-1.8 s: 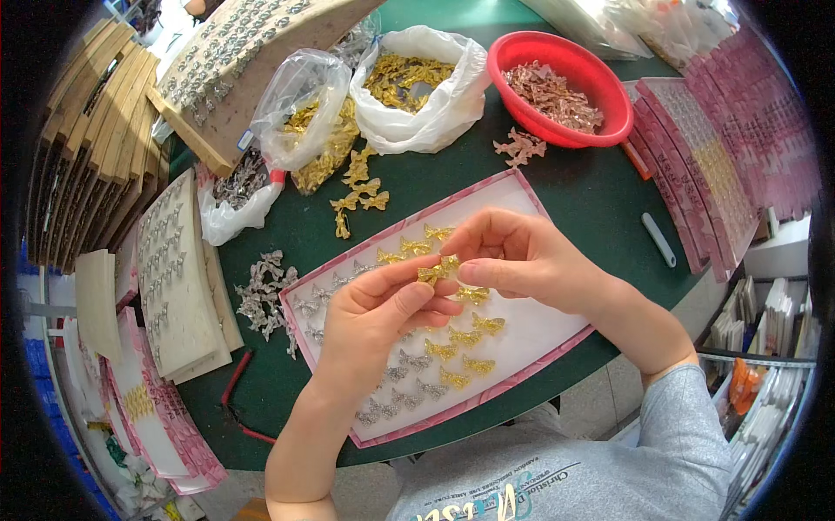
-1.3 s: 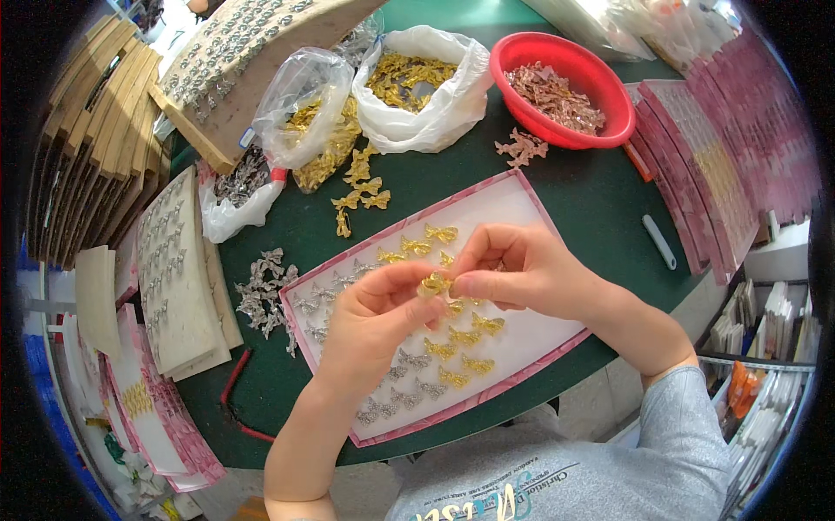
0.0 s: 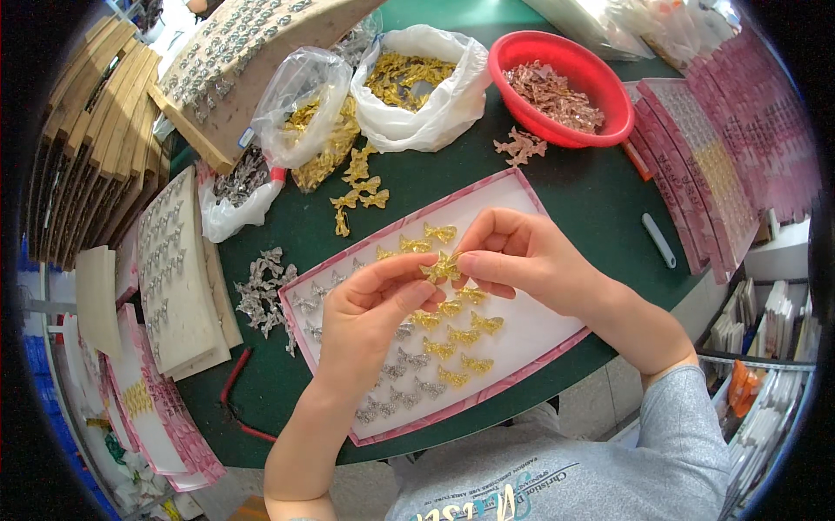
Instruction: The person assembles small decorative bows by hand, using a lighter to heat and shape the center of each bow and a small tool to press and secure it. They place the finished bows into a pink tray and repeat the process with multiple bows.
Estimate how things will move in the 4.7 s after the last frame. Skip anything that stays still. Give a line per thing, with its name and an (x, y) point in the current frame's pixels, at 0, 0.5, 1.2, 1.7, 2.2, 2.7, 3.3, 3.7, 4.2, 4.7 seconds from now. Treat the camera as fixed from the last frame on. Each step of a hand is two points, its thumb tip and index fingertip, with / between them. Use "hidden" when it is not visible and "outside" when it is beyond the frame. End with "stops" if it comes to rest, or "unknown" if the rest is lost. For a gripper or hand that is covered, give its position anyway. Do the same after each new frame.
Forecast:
gold bow: (441, 268) (440, 269) (439, 269) (436, 268) (434, 265) (432, 265) (431, 265) (437, 265) (440, 272) (497, 348)
gold bow: hidden hidden hidden (481, 268) hidden hidden hidden (497, 252) (500, 262) hidden
right hand: (467, 263)/(466, 260) (465, 263)/(469, 262) (465, 265)/(468, 264) (473, 239)/(457, 259) (471, 250)/(449, 248) (469, 257)/(449, 249) (468, 262)/(447, 249) (467, 275)/(455, 243) (475, 278)/(460, 263) (530, 359)/(518, 347)

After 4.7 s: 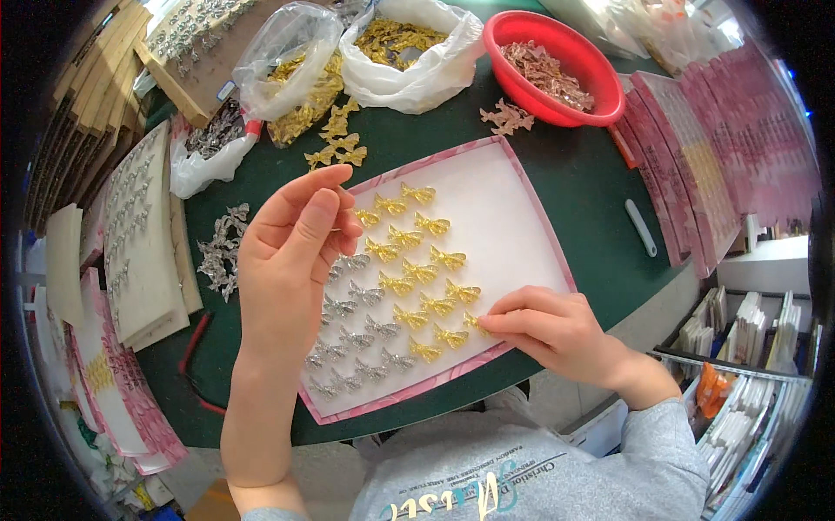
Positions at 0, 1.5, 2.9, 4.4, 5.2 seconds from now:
gold bow: hidden hidden (454, 245) (393, 239) (483, 230)
orange-red lighter: (622, 146) (622, 146) (622, 146) (619, 129) (617, 179)
left hand: (323, 194)/(342, 172) (338, 200)/(365, 186) (426, 255)/(433, 234) (373, 232)/(382, 211) (464, 224)/(478, 211)
right hand: (508, 336)/(496, 322) (505, 334)/(493, 326) (487, 246)/(455, 219) (615, 146)/(621, 138) (613, 191)/(586, 188)

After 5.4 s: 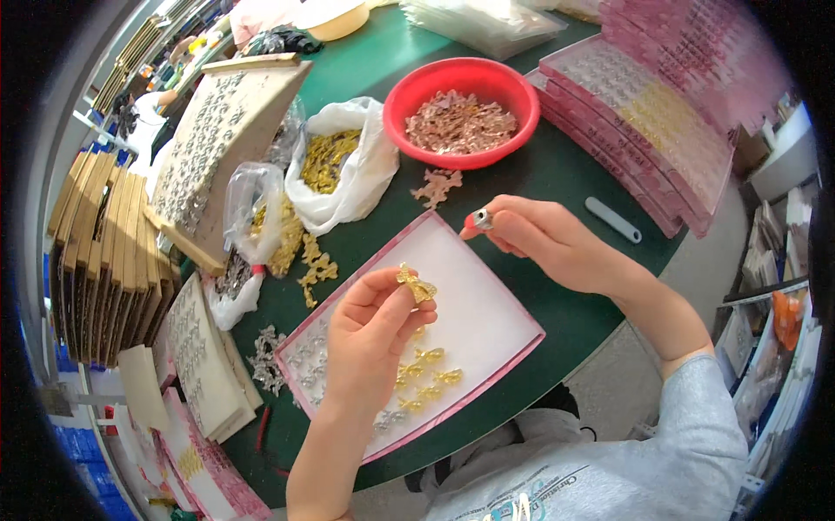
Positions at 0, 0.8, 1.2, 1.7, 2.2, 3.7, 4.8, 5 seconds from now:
gold bow: (416, 284) (462, 206) (464, 209) (475, 216) (478, 218) (479, 225) (542, 284) (550, 285)
orange-red lighter: (478, 223) (495, 190) (510, 219) (507, 226) (506, 226) (503, 232) (539, 195) (539, 195)
small gray-blue cutter: (613, 219) (613, 219) (613, 219) (613, 219) (613, 219) (613, 219) (615, 242) (607, 267)
left hand: (403, 289)/(408, 274) (449, 207)/(454, 199) (449, 212)/(451, 198) (457, 216)/(461, 208) (466, 217)/(467, 206) (468, 224)/(469, 215) (535, 282)/(540, 272) (543, 284)/(547, 275)
right hand: (499, 220)/(473, 233) (506, 196)/(498, 228) (504, 187)/(535, 246) (506, 203)/(531, 252) (503, 202)/(528, 253) (503, 205)/(526, 248) (623, 251)/(610, 246) (617, 276)/(594, 253)

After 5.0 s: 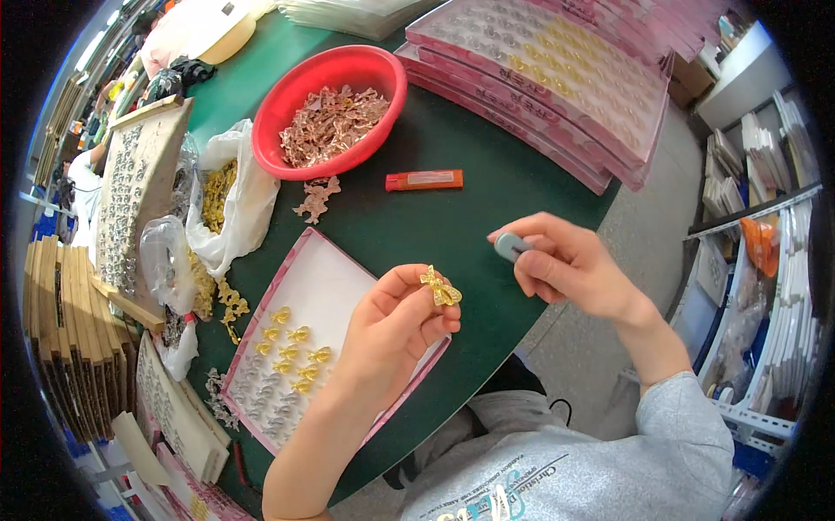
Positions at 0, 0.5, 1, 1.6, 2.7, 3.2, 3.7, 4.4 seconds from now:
gold bow: (440, 287) (450, 287) (458, 285) (486, 297) (428, 281) (309, 319) (262, 349) (262, 346)
small gray-blue cutter: (514, 247) (493, 286) (493, 282) (539, 235) (490, 200) (500, 170) stops
left hand: (430, 288)/(436, 275) (444, 292)/(452, 280) (450, 287)/(458, 280) (469, 298)/(479, 284) (421, 283)/(422, 274) (317, 336)/(301, 308) (270, 365)/(253, 341) (265, 361)/(256, 336)
right hand: (527, 258)/(497, 233) (500, 300)/(504, 271) (504, 292)/(508, 268) (525, 252)/(541, 226) (492, 223)/(492, 194) (320, 317)/(318, 309) (264, 341)/(266, 340) (264, 326)/(265, 336)

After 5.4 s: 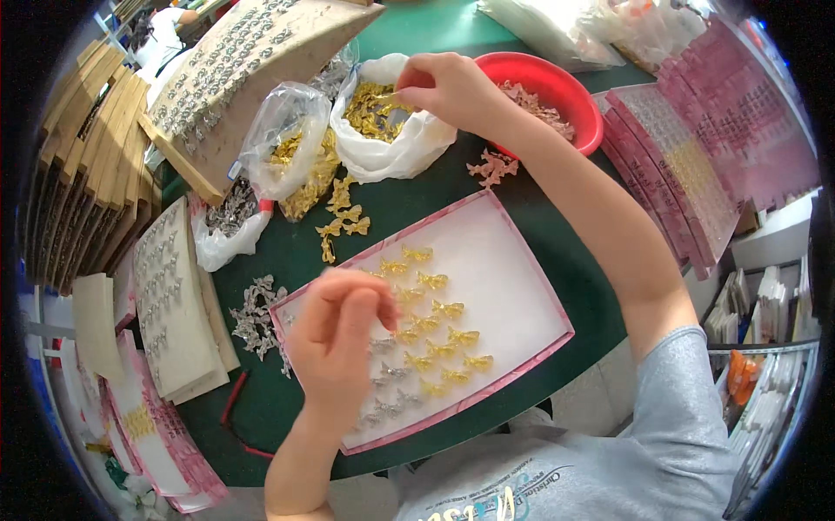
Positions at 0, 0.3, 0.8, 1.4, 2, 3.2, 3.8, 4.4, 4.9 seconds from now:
rose-gold bow: hidden hidden hidden hidden hidden hidden (540, 112) (473, 244) (475, 227)
small bunch of rose-gold bows: hidden hidden hidden hidden hidden (541, 115) (548, 110) (471, 264) (441, 286)
left hand: (367, 295)/(378, 293) (406, 318)/(404, 316) (497, 398)/(506, 380) (494, 403)/(507, 383) (509, 401)/(518, 383) (500, 385)/(504, 371) (481, 353)/(486, 338) (442, 214)/(491, 211) (445, 247)/(454, 231)
right hand: (402, 97)/(407, 87) (391, 115)/(390, 108) (458, 63)/(459, 57) (538, 146)/(528, 112) (540, 147)/(531, 120) (540, 129)/(538, 118) (550, 121)/(546, 106) (487, 247)/(482, 229) (494, 219)/(479, 225)

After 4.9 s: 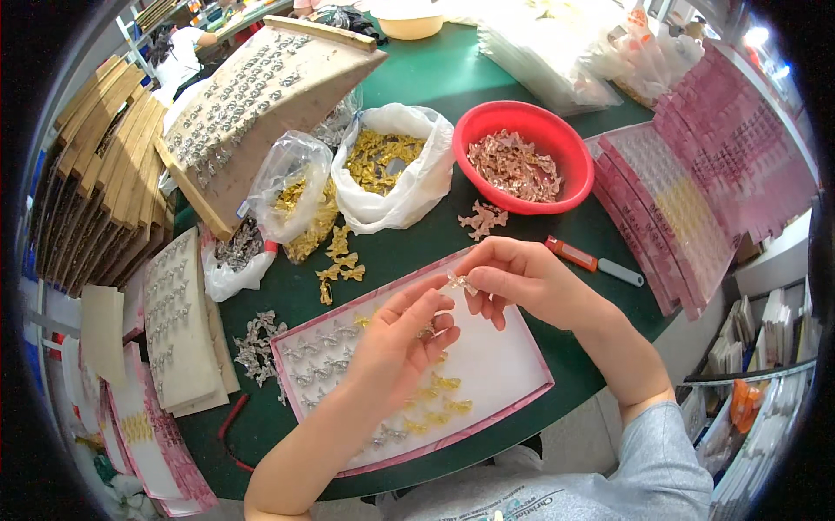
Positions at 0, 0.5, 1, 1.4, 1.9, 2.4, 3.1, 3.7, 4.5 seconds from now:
rose-gold bow: (458, 281) (450, 305) (449, 300) (448, 298) (445, 299) (444, 298) (445, 297) (443, 295) (468, 259)
small bunch of rose-gold bows: (427, 332) (402, 323) (400, 322) stops
left hand: (430, 298)/(442, 282) (431, 317)/(439, 295) (426, 313)/(434, 286) (432, 316)/(435, 286) (431, 314)/(433, 288) (424, 311)/(431, 288) (423, 308)/(431, 287) (424, 308)/(428, 284) (404, 299)/(412, 275)
right hand: (475, 274)/(463, 279) (468, 287)/(461, 302) (470, 284)/(452, 289) (469, 283)/(451, 288) (468, 288)/(452, 291) (469, 279)/(452, 292) (472, 277)/(449, 289) (473, 273)/(453, 280) (493, 278)/(492, 263)

